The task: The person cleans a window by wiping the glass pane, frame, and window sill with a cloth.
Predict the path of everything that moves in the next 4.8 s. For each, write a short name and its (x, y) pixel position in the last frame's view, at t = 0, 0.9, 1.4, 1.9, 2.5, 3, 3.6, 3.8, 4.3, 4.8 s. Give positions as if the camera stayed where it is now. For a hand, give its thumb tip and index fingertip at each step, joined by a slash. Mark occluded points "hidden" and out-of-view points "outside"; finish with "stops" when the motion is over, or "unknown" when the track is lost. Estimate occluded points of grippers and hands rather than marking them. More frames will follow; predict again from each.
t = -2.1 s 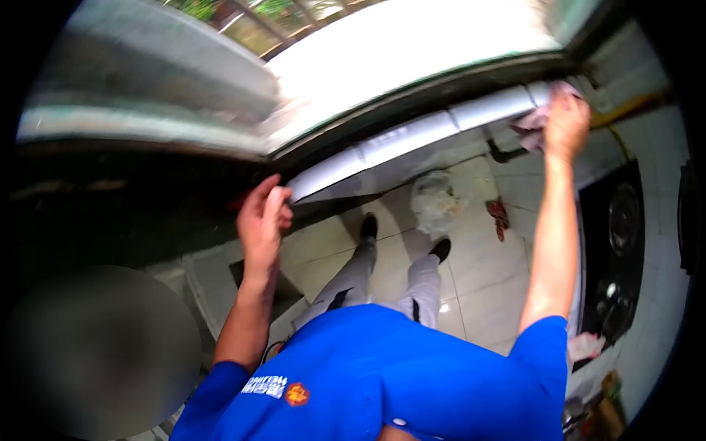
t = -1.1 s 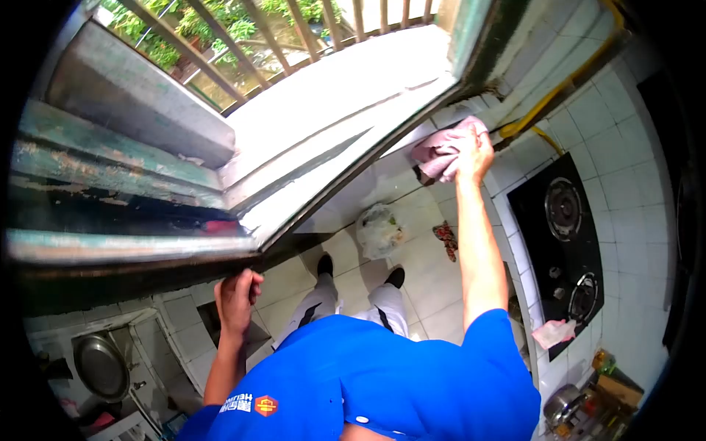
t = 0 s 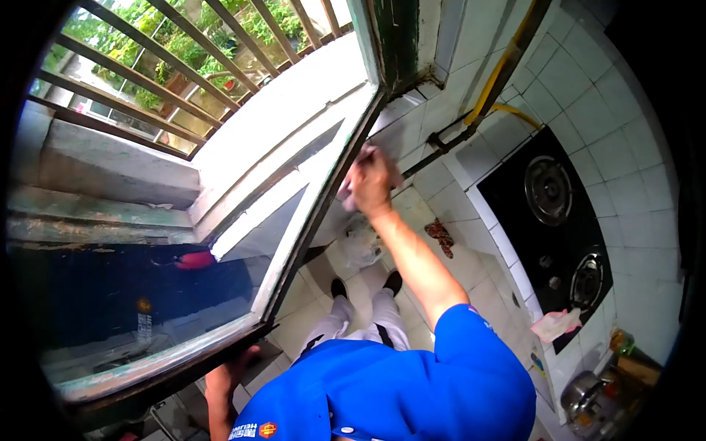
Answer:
pink cleaning cloth: (364, 179) (336, 386) (318, 400) outside hidden hidden outside outside hidden hidden
green wooden window sash with glass panes: (221, 149) outside outside hidden hidden hidden hidden hidden hidden hidden
left hand: (256, 352)/(243, 336) (326, 400)/(330, 381) (302, 389)/(311, 370) (99, 399)/(57, 325) unknown
right hand: (352, 166)/(353, 164) (354, 367)/(348, 357) outside outside/(518, 437) outside/(527, 439) outside/(543, 424) outside/(548, 425) outside/(551, 421) outside/(544, 430) outside

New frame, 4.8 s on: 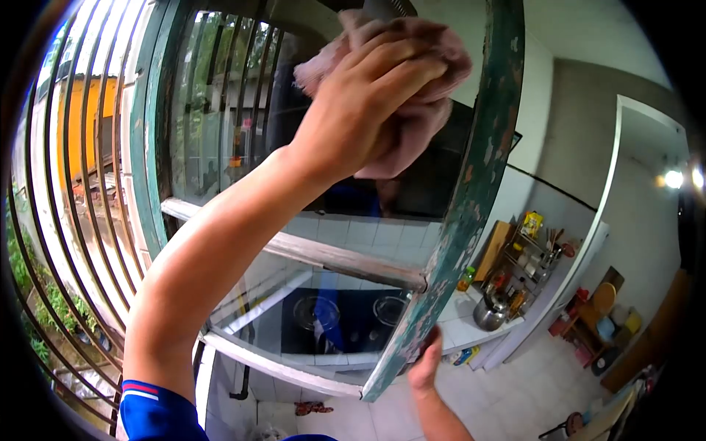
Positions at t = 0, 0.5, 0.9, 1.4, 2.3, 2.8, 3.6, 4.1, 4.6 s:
pink cleaning cloth: (397, 94) (430, 64) (430, 35) (431, 33) (205, 29) (215, 30) (421, 53) (202, 56) (302, 98)
green wooden window sash with glass panes: (320, 182) (327, 178) (329, 170) (329, 174) (294, 173) (304, 176) (310, 178) (317, 172) (302, 176)
left hand: (411, 97)/(438, 71) (439, 76)/(466, 52) (463, 49)/(467, 14) (457, 48)/(468, 22) (222, 16)/outside (225, 21)/outside (451, 73)/(454, 41) (229, 47)/(220, 24) (311, 111)/(340, 64)
right hand: (438, 348)/(425, 317) (440, 303)/(435, 289) (438, 302)/(434, 291) (440, 304)/(434, 292) (444, 303)/(443, 282) (442, 305)/(439, 286) (440, 302)/(435, 290) (441, 303)/(437, 285) (443, 300)/(439, 281)

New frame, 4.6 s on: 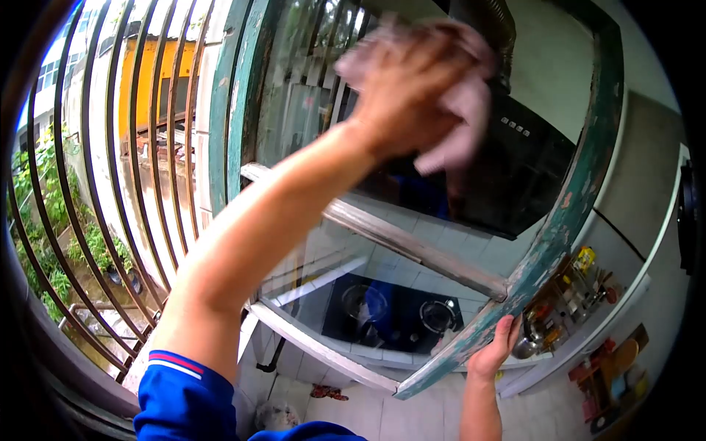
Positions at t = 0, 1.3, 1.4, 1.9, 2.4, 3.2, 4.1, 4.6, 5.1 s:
pink cleaning cloth: (430, 88) (318, 119) (382, 142) (511, 153) (478, 209) (476, 216) (307, 156) (353, 175) (464, 230)
green wooden window sash with glass panes: (408, 165) (409, 181) (414, 184) (420, 183) (418, 189) (421, 188) (412, 178) (413, 186) (414, 190)
left hand: (436, 103)/(475, 65) (346, 131)/(342, 83) (401, 166)/(420, 115) (527, 156)/(562, 120) (465, 240)/(512, 230) (483, 250)/(523, 211) (338, 149)/(323, 98) (350, 184)/(388, 126) (459, 215)/(518, 184)

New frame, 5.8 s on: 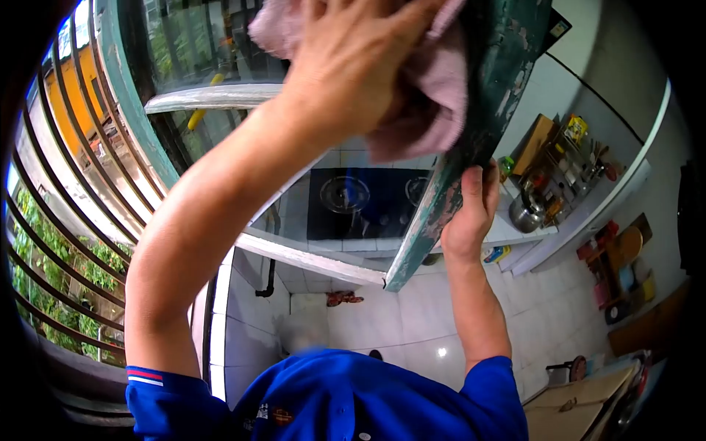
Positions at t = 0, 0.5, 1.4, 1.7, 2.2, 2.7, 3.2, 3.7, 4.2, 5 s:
pink cleaning cloth: (392, 72) (399, 62) (161, 85) (263, 44) (152, 87) (130, 86) (126, 73) outside outside outside
green wooden window sash with glass panes: (314, 39) (313, 38) (320, 44) (309, 37) (316, 36) (316, 29) (312, 26) (314, 24) (323, 26) (317, 29)
left hand: (383, 62)/outside (391, 45)/outside (150, 35)/(157, 29) (260, 33)/outside (146, 76)/(158, 25) (137, 75)/(148, 37) (132, 58)/(138, 21) unknown
right hand: (474, 168)/(468, 152) (478, 168)/(471, 155) (484, 169)/(482, 145) (488, 169)/(486, 147) (491, 171)/(492, 150) (492, 171)/(493, 154) (491, 174)/(494, 154) (494, 177)/(495, 160) stops

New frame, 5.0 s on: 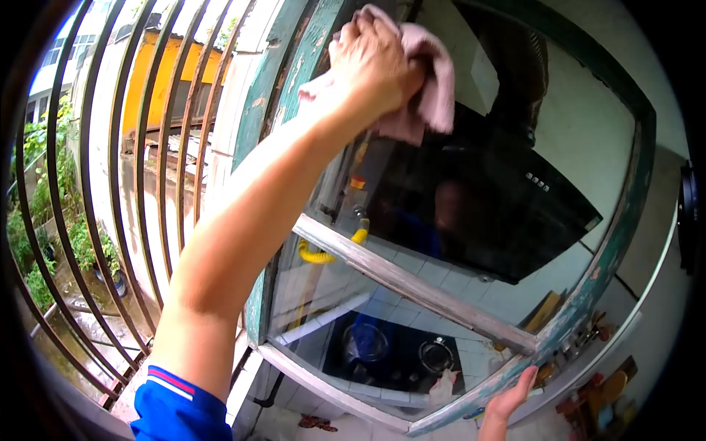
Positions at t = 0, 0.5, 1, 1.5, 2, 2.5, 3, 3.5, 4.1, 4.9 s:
pink cleaning cloth: (397, 77) (398, 44) (505, 97) (602, 172) (564, 129) (391, 59) (568, 163) (571, 236) (517, 308) (529, 119)
green wooden window sash with glass panes: (441, 215) (449, 217) (467, 228) (470, 231) (450, 225) (450, 223) (471, 229) (475, 238) (471, 244) (454, 214)
left hand: (415, 59)/(373, 15) (411, 16)/outside (539, 75)/(523, 32) (627, 165)/(636, 129) (578, 122)/(596, 93) (399, 24)/(385, 2) (593, 152)/(620, 129) (594, 231)/(631, 206) (511, 345)/(554, 330) (543, 105)/(561, 72)

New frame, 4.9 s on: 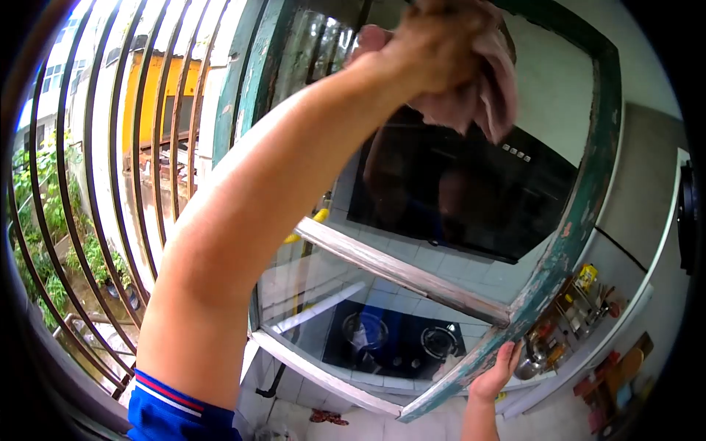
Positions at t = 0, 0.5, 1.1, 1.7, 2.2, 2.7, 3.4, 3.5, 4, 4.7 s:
pink cleaning cloth: (458, 77) (328, 63) (289, 214) (296, 219) (302, 130) (276, 222) (456, 335) (480, 342) (500, 330) (487, 360)
green wooden window sash with glass panes: (414, 187) (409, 188) (410, 193) (407, 190) (410, 194) (410, 214) (420, 220) stops
left hand: (469, 60)/(484, 24) (329, 29)/(314, 1) (276, 191)/(277, 150) (276, 195)/(280, 162) (283, 80)/(292, 82) (273, 197)/(283, 185) (459, 296)/(487, 285) (486, 304)/(510, 290) (520, 302)/(536, 285) (491, 326)/(513, 301)

